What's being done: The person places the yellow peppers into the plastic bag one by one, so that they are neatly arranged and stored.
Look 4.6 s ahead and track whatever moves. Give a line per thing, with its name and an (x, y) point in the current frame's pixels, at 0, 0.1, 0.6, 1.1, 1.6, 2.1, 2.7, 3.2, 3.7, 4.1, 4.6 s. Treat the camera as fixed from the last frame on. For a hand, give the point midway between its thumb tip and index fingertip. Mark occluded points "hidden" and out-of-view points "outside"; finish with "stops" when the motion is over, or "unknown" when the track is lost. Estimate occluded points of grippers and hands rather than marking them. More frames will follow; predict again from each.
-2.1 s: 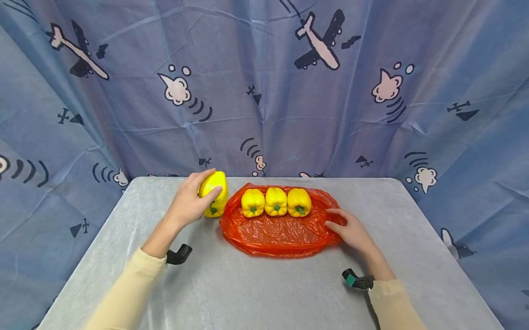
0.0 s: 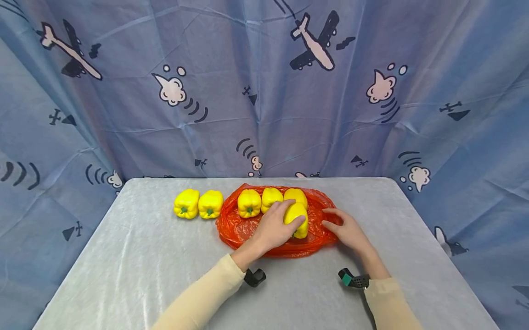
left hand: (308, 208) (310, 210) (314, 215) (314, 214) (309, 212) (291, 207) (259, 198) (223, 189) (202, 185) (194, 184) (198, 190)

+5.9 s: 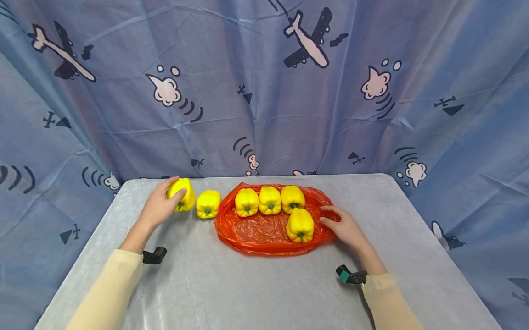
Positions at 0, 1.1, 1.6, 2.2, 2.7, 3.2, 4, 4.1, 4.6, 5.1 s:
yellow bell pepper: (182, 194) (228, 194) (245, 200) (264, 213) (269, 223) (273, 225) stops
left hand: (192, 182) (240, 182) (258, 189) (276, 202) (281, 211) (284, 214) (281, 210) (279, 208) (262, 198) (240, 191)

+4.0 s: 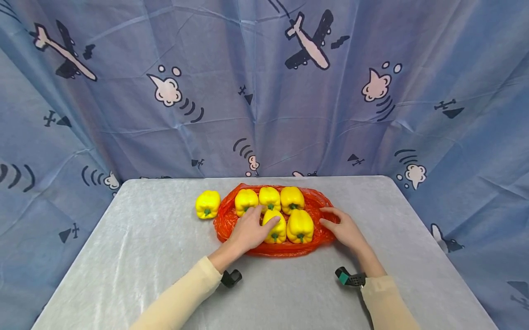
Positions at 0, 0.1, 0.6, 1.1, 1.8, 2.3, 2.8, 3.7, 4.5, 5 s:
yellow bell pepper: (207, 204) (207, 204) (207, 204) (207, 204) (207, 204) (209, 204) (209, 204) (206, 200) (224, 206) (238, 217)
left hand: (280, 211) (278, 209) (262, 199) (239, 191) (218, 186) (218, 191) (220, 194) (218, 187) (236, 195) (250, 204)

